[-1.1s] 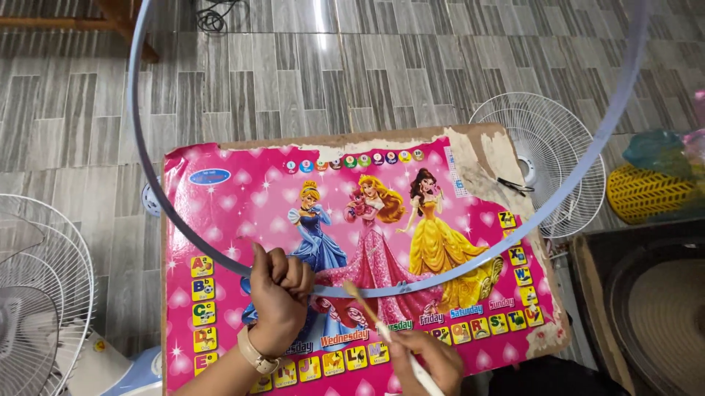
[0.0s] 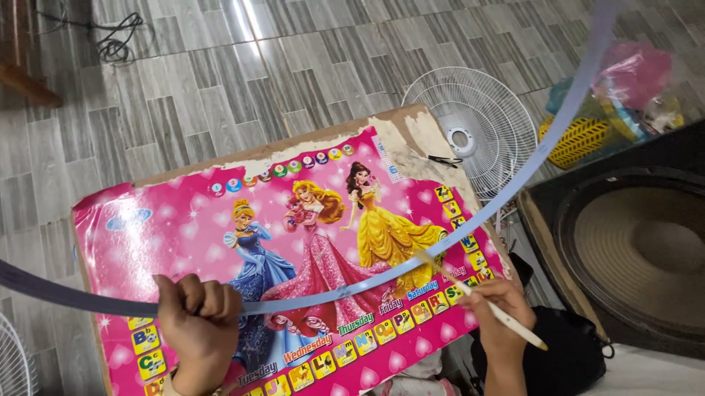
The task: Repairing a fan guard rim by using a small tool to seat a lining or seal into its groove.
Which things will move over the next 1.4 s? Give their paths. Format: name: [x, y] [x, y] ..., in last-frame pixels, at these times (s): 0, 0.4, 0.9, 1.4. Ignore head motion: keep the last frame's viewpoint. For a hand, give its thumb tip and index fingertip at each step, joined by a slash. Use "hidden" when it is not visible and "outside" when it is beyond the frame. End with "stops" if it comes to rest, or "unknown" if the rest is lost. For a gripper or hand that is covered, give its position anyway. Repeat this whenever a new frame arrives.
light blue plastic fan guard rim: [352, 290] [388, 330] [423, 372] [572, 217]
white and yellow toothbrush: [485, 303] [556, 300] [542, 329] [544, 292]
left hand: [152, 276]/[188, 311] [191, 264]/[206, 304] [227, 261]/[227, 299] [225, 266]/[273, 278]
right hand: [470, 299]/[476, 293] [617, 335]/[572, 293] [556, 300]/[515, 287] [560, 257]/[544, 258]

